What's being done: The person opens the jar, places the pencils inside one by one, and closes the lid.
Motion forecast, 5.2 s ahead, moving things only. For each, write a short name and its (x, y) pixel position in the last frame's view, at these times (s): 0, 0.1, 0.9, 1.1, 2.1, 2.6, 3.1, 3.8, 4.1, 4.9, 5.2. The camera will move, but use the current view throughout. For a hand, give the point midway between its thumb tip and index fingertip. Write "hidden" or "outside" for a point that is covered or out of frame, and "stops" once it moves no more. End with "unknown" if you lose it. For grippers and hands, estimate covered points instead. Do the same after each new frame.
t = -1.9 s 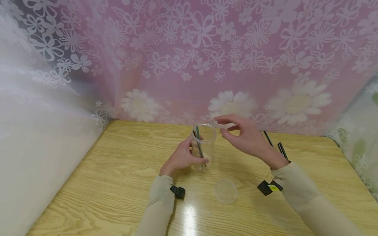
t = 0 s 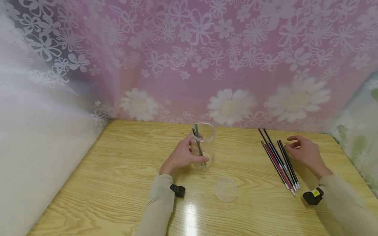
black striped pencil: (290, 164) (290, 164) (294, 166) (296, 166) (299, 154) (294, 143) (293, 134) (283, 124) (277, 121) (257, 113) (245, 113)
right hand: (289, 143) (288, 143) (289, 147) (290, 147) (305, 130) (311, 123) (316, 116) (311, 108) (307, 105) (289, 101) (276, 100)

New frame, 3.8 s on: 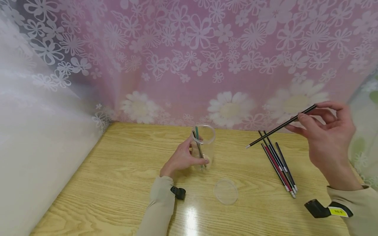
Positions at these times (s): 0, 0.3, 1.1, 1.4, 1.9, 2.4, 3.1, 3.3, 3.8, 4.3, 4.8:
black striped pencil: (282, 126) (275, 123) (256, 115) (244, 115) (231, 119) (222, 121) (212, 129) (209, 132) (204, 139) (200, 145) (198, 146)
right hand: (309, 110) (305, 106) (287, 103) (274, 102) (254, 106) (242, 108) (224, 114) (219, 117) (211, 125) (206, 132) (202, 132)

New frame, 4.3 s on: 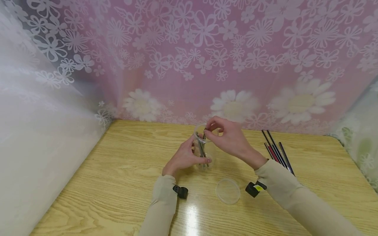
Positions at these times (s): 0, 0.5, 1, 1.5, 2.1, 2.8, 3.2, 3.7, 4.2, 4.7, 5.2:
navy striped pencil: (289, 164) (289, 164) (289, 164) (289, 164) (289, 164) (289, 164) (289, 164) (293, 169) (298, 168) (306, 169) hidden
right hand: (209, 131) (205, 131) (217, 124) (252, 124) (275, 129) (285, 141) (287, 143) (284, 146) (290, 144) (298, 137) (301, 128)

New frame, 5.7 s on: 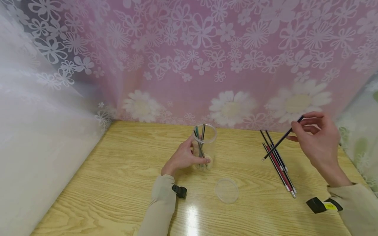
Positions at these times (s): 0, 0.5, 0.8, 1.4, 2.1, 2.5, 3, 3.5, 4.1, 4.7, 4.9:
navy striped pencil: (283, 138) (282, 129) (280, 123) (264, 117) (240, 118) (230, 121) (219, 125) (215, 126) (206, 136) (202, 143) (201, 144)
right hand: (299, 121) (306, 114) (308, 111) (296, 106) (265, 109) (250, 111) (237, 113) (229, 113) (214, 124) (208, 130) (207, 131)

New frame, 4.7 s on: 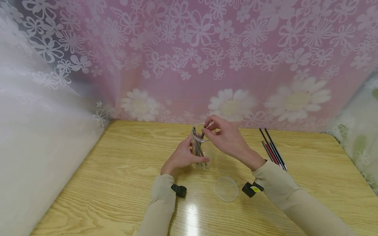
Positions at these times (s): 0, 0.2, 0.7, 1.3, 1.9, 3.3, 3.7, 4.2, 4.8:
right hand: (207, 129) (206, 130) (204, 127) (217, 120) (246, 122) (276, 143) (276, 147) (279, 149) (280, 146)

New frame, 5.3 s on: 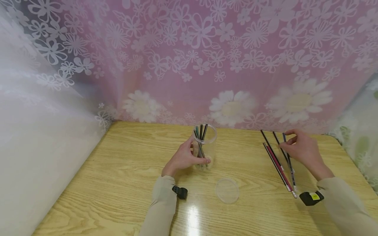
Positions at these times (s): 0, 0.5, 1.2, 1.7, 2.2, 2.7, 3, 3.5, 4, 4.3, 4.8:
dark pencil with blue end: (289, 162) (285, 156) (274, 138) (264, 126) (253, 125) (248, 123) (235, 124) (219, 130) (214, 132) (212, 133) (209, 136)
right hand: (284, 139) (287, 131) (290, 124) (290, 119) (282, 120) (276, 116) (257, 116) (233, 121) (225, 123) (224, 124) (219, 125)

